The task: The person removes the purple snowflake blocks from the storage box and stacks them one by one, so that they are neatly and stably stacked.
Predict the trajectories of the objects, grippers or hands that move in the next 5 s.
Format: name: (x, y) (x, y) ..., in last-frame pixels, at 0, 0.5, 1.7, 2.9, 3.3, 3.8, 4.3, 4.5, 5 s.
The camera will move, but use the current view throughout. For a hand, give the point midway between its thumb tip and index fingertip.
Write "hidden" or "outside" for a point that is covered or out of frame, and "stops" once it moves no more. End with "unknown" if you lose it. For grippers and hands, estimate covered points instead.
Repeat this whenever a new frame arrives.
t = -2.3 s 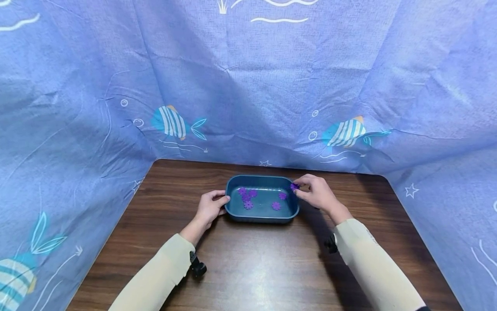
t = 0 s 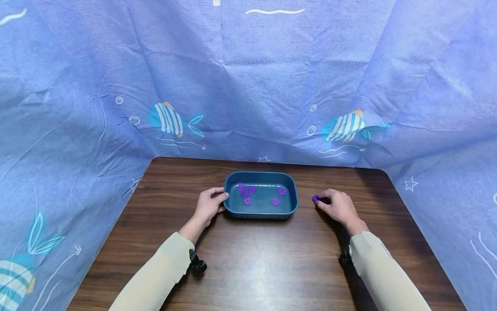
right hand: (320, 201) (319, 201) (320, 201) (312, 187) (300, 185) (280, 190) (271, 199) (271, 203) (275, 205)

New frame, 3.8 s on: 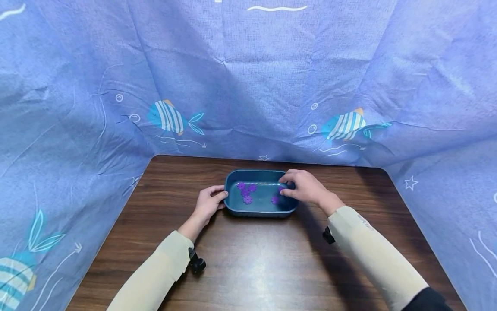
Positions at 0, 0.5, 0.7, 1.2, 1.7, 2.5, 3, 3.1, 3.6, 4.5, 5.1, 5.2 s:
purple snowflake block: (276, 200) (276, 200) (276, 200) (275, 200) (274, 201) (275, 200) (274, 201) (274, 201) (271, 199) (281, 187) (294, 186) (296, 187)
right hand: (281, 189) (271, 198) (272, 201) (275, 204) (276, 204) (274, 203) (274, 203) (274, 203) (271, 202) (281, 190) (295, 188) (297, 188)

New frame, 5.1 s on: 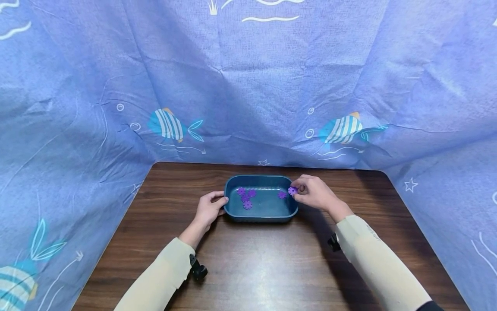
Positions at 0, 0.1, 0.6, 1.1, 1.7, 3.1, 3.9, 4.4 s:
purple snowflake block: (293, 190) (295, 190) (311, 191) (318, 197) stops
right hand: (294, 192) (296, 192) (313, 192) (320, 198) (320, 201) (319, 201) (321, 201) (315, 189)

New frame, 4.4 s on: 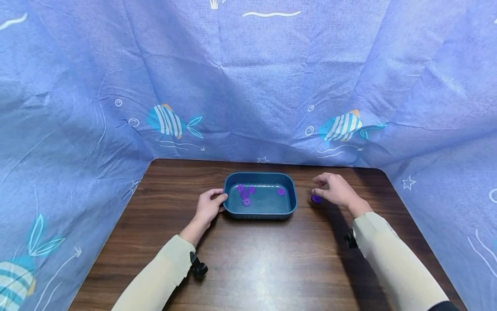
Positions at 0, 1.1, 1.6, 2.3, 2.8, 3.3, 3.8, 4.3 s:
right hand: (314, 187) (275, 186) (272, 192) (278, 195) (277, 193) (273, 194) stops

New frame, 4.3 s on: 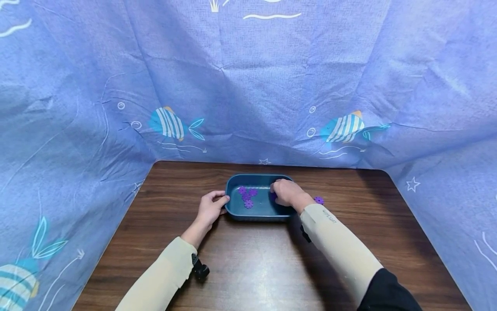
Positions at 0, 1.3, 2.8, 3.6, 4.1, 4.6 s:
purple snowflake block: (274, 196) (274, 196) (290, 186) (315, 190) (320, 198) (318, 200)
right hand: (275, 198) (276, 201) (289, 188) (316, 192) (324, 199) (322, 202)

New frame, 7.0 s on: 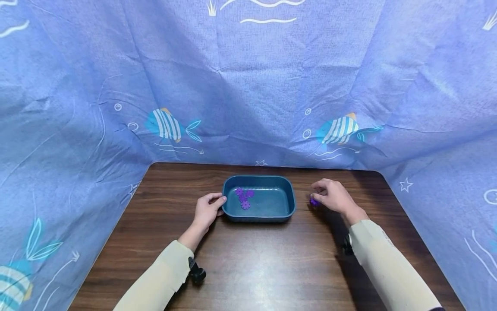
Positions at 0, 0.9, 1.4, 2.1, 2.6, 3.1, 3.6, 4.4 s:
right hand: (313, 192) (274, 185) (256, 194) (250, 199) stops

